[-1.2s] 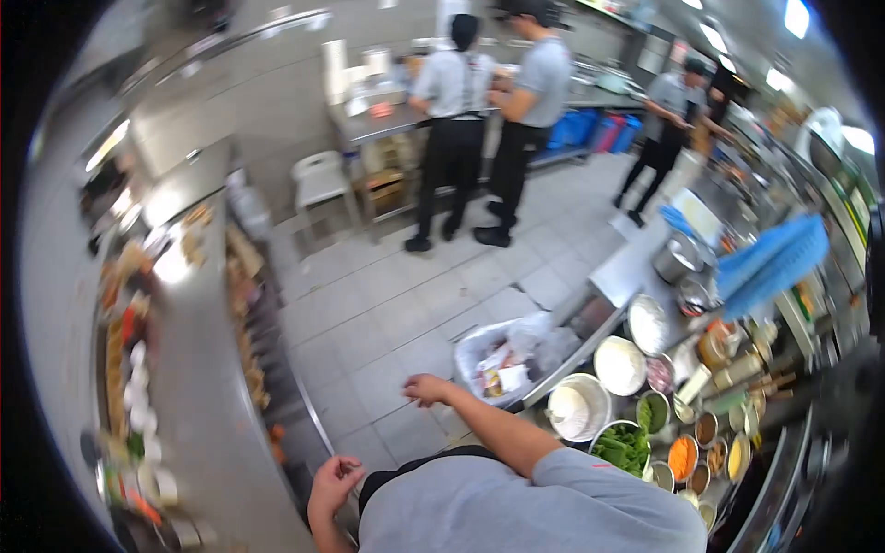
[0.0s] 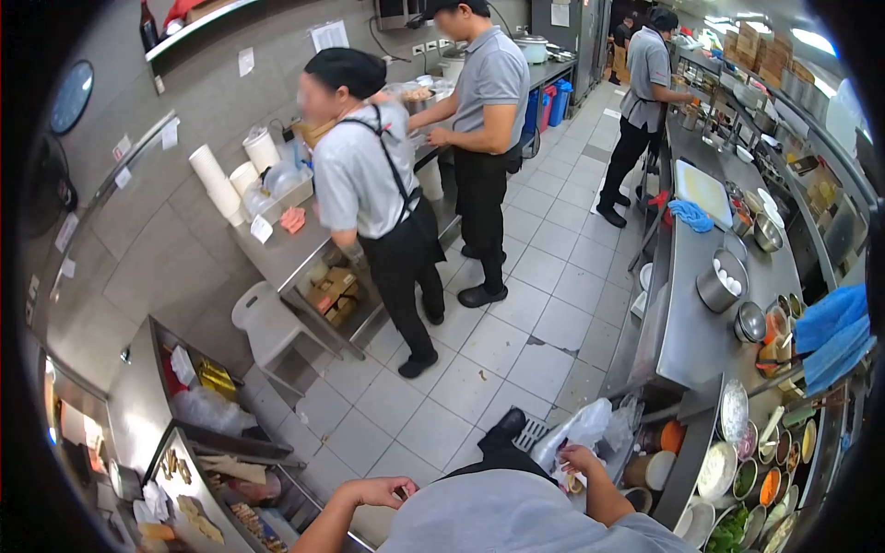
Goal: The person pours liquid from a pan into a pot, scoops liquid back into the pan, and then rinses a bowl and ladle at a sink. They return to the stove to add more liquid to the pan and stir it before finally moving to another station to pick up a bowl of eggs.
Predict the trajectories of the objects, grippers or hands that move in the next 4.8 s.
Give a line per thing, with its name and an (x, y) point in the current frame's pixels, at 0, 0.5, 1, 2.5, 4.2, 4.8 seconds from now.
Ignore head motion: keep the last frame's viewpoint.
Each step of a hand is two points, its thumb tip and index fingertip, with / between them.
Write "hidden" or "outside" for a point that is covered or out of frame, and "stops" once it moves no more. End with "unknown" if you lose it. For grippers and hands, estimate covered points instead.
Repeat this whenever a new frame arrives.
steel pot of white eggs: (720, 281) (720, 281) (720, 281) (628, 241) hidden hidden
left hand: (409, 510)/(417, 498) (499, 360)/(497, 360) (479, 329)/(472, 332) (617, 223)/(618, 225) (611, 260)/(611, 266) (624, 317)/(620, 318)
right hand: (559, 455)/(558, 456) (610, 338)/(608, 339) (719, 289)/(716, 299) (650, 236)/(650, 244) (621, 305)/(616, 310) (531, 337)/(528, 334)

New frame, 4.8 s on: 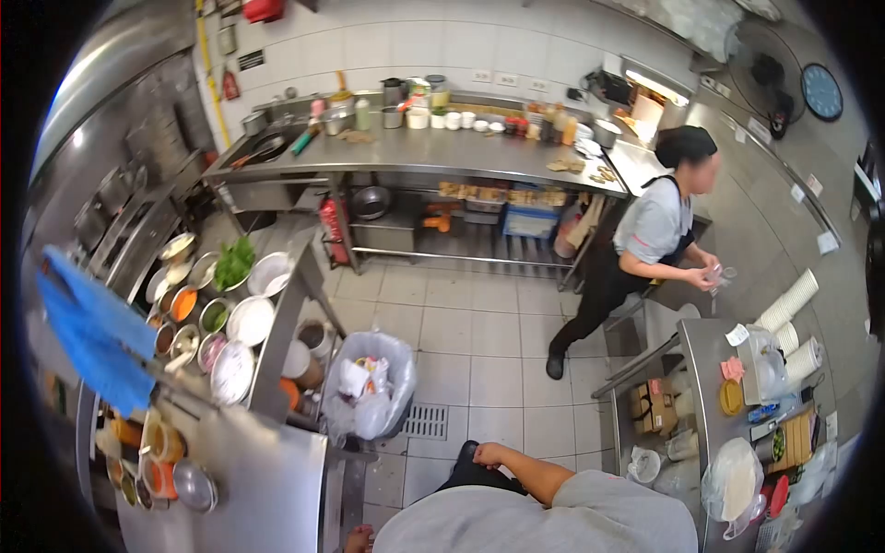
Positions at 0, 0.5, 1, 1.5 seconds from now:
left hand: (371, 521)/(376, 521) (415, 414)/(415, 415) (403, 325)/(403, 333) (357, 236)/(360, 242)
right hand: (473, 460)/(477, 462) (509, 372)/(509, 376) (492, 305)/(494, 308) (399, 220)/(401, 224)

